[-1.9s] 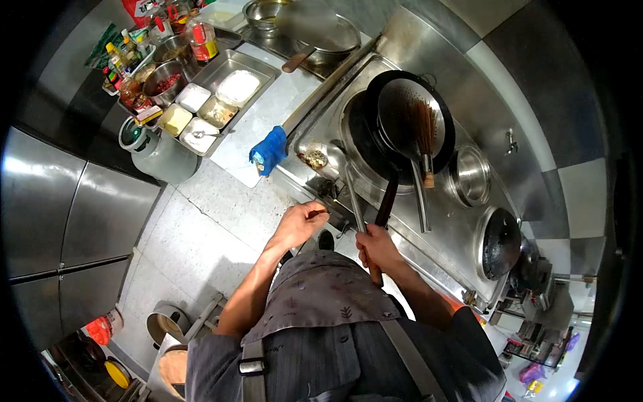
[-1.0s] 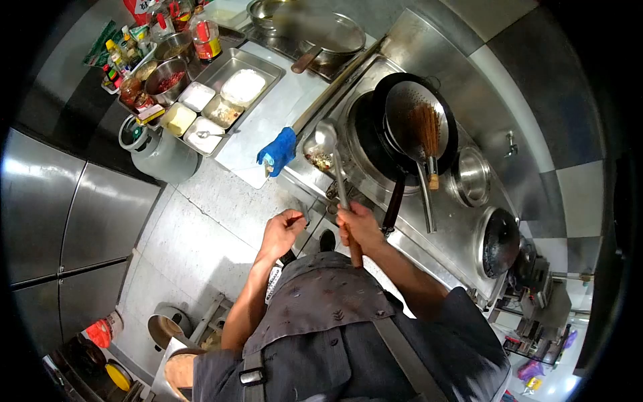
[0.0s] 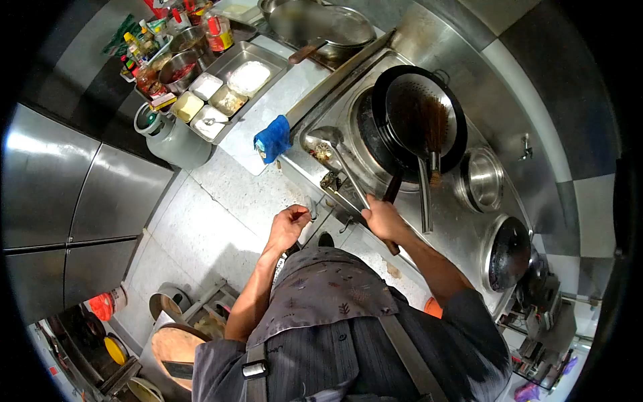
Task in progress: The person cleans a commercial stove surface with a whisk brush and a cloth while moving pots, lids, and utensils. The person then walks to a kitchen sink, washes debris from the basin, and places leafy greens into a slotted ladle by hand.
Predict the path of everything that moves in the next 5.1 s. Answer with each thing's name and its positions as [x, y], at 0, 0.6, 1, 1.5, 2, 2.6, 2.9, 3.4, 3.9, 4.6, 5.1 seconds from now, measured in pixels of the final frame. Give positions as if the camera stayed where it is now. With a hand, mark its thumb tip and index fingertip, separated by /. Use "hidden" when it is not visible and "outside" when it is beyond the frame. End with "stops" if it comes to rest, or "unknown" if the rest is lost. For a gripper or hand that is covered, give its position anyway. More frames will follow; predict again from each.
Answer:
long steel ladle with wooden handle: [355, 186] [338, 189] [367, 185] [367, 192] [343, 198] [343, 190] [343, 199] [350, 196] [327, 191] [335, 180] [352, 178]
bits of chili and ginger scraps: [320, 152] [320, 152] [320, 152] [320, 152] [320, 152] [320, 152] [313, 153] [316, 153] [310, 151] [305, 142] [321, 128]
left hand: [307, 216]/[307, 214] [308, 215]/[306, 214] [307, 212]/[306, 211] [303, 210]/[301, 211] [299, 209]/[299, 208] [298, 213]/[298, 213] [300, 213]/[299, 213] [300, 215]/[299, 214] [295, 210]/[295, 209] [297, 209]/[297, 209] [306, 217]/[304, 216]
right hand: [365, 213]/[372, 199] [341, 215]/[344, 217] [371, 209]/[375, 211] [370, 218]/[374, 220] [348, 225]/[353, 229] [348, 216]/[353, 219] [349, 227]/[355, 221] [355, 223]/[361, 225] [324, 216]/[326, 218] [347, 195]/[332, 199] [366, 196]/[346, 195]

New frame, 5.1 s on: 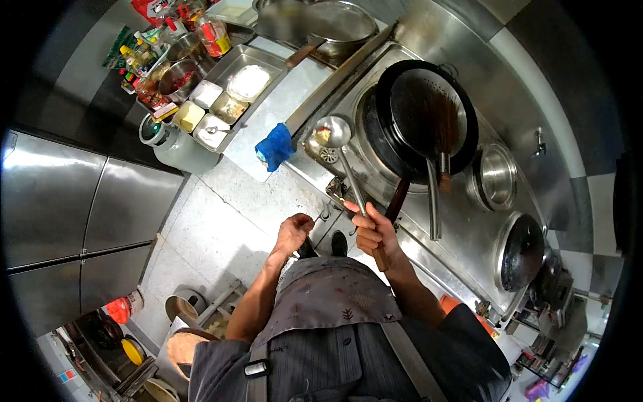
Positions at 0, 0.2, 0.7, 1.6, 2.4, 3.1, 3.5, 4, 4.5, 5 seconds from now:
bits of chili and ginger scraps: [323, 134] [336, 142] [320, 151] [323, 144] [316, 149] [320, 148] [325, 153] [328, 155] [316, 163] [328, 150]
left hand: [312, 224]/[311, 223] [314, 220]/[312, 217] [311, 194]/[306, 178] [306, 167]/[308, 148] [307, 181]/[315, 153] [297, 172]/[305, 149] [302, 187]/[305, 159] [303, 182]/[307, 155] [305, 182]/[308, 155] [303, 186]/[298, 158]
right hand: [370, 205]/[349, 206] [366, 208]/[356, 209] [345, 216]/[354, 222] [340, 213]/[350, 229] [364, 206]/[358, 216] [354, 220]/[361, 223] [371, 223]/[380, 224] [383, 222]/[390, 223] [383, 211]/[381, 218] [372, 203]/[372, 208]

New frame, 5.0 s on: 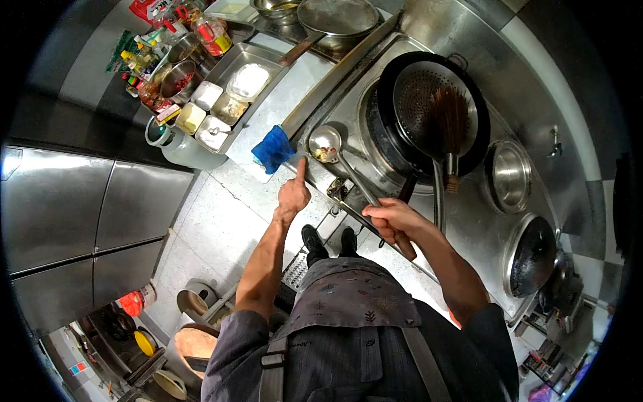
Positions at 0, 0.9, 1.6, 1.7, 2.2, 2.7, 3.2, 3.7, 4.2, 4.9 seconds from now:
long steel ladle with wooden handle: [360, 185] [375, 203] [359, 212] [361, 213] [355, 210] [355, 216] [358, 217] [357, 216] [364, 222] [289, 254]
bits of chili and ginger scraps: [325, 153] [328, 159] [321, 171] [324, 172] [319, 167] [317, 173] [318, 175] [316, 175] [321, 179] hidden
left hand: [304, 188]/[298, 159] [316, 230]/[306, 198] [300, 160]/[297, 176] [297, 159]/[294, 172] [292, 154]/[285, 167] [280, 164]/[283, 164] [286, 160]/[288, 164] [292, 171]/[295, 177] [311, 167]/[304, 164] [252, 229]/[245, 222]
right hand: [368, 211]/[369, 215] [395, 227]/[382, 233] [370, 235]/[363, 240] [371, 238]/[365, 242] [364, 237]/[367, 244] [366, 248]/[359, 248] [368, 249]/[363, 250] [371, 247]/[363, 247] [378, 252]/[368, 253] [327, 274]/[318, 278]

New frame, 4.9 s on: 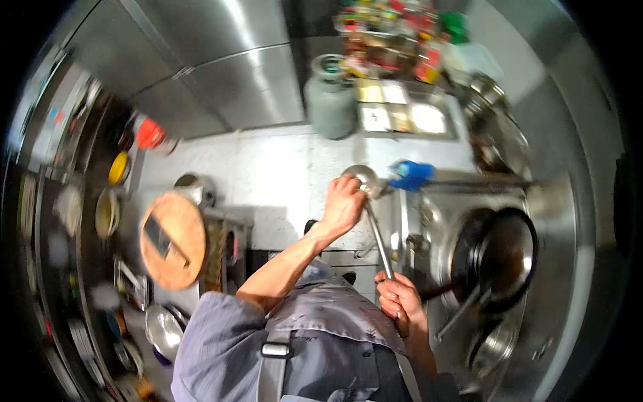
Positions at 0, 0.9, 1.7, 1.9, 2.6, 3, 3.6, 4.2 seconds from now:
long steel ladle with wooden handle: [380, 244] [213, 106] [130, 106] [112, 114] [74, 160] [60, 182] [52, 205] [53, 214]
bits of chili and ginger scraps: hidden [185, 107] [113, 117] [99, 126] [63, 174] [51, 191] [46, 207] [49, 220]
left hand: [363, 203]/[365, 194] [202, 119]/[197, 117] [139, 133]/[136, 137] [118, 135]/[116, 139] [77, 166]/[82, 163] [59, 186]/[61, 183] [51, 204]/[53, 204] [53, 212]/[55, 210]
right hand: [389, 282]/[378, 279] [228, 105]/[222, 113] [138, 101]/[136, 105] [118, 110]/[118, 114] [78, 154]/[78, 157] [60, 176]/[63, 179] [56, 184]/[58, 185] [80, 205]/[78, 202]

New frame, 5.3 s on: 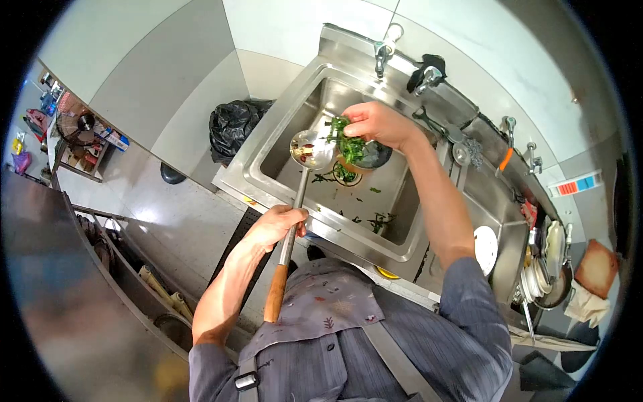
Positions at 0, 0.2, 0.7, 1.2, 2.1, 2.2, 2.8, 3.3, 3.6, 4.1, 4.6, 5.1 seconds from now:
long steel ladle with wooden handle: [294, 221] [296, 227] [285, 225] [281, 223] [278, 210] [279, 208] [283, 207] [284, 205] [284, 207] [286, 208] [288, 207] [292, 209]
large bunch of leafy green scraps: [347, 141] [314, 155] [298, 153] [287, 154] [282, 149] [283, 147] [289, 145] [290, 143] [289, 146] [293, 148] stops
left hand: [307, 213]/[304, 223] [309, 218]/[307, 230] [298, 217]/[297, 228] [291, 217]/[292, 229] [288, 213]/[291, 225] [288, 213]/[291, 224] [292, 209]/[295, 222] [294, 209]/[295, 222] [293, 209]/[295, 222] [296, 210]/[297, 222] [298, 209]/[299, 222] [302, 209]/[302, 223]
right hand: [347, 133]/[341, 131] [315, 149]/[311, 143] [368, 165]/[372, 172] [373, 165]/[370, 166] [307, 179]/[303, 165] [316, 185]/[311, 172] [340, 180]/[343, 170] [332, 179]/[342, 172] stops

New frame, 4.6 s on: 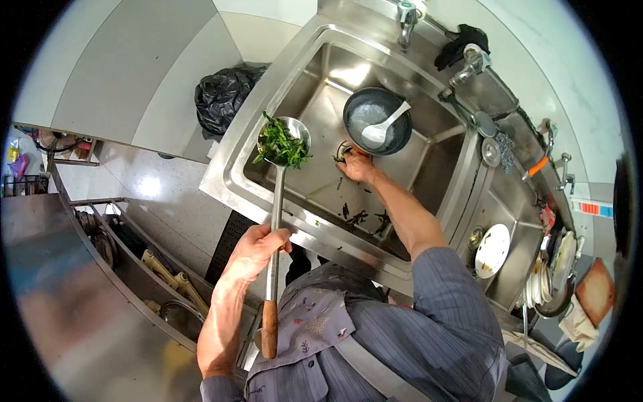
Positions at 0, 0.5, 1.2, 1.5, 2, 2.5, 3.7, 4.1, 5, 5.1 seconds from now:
large bunch of leafy green scraps: [281, 145] [287, 146] [285, 148] [289, 151] [282, 159] [279, 158] [291, 146] [286, 146] stops
small clump of leafy green scraps: [345, 153] [345, 152] [346, 156] [346, 159] [288, 151] [281, 153] [293, 143] [288, 144] stops
right hand: [337, 164]/[347, 155] [338, 164]/[344, 156] [345, 163]/[347, 155] [345, 153]/[355, 146] [298, 162]/[295, 143] [341, 162]/[342, 158] [338, 187]/[331, 176] [320, 165]/[310, 156] [370, 212]/[368, 210] [382, 181]/[378, 177]

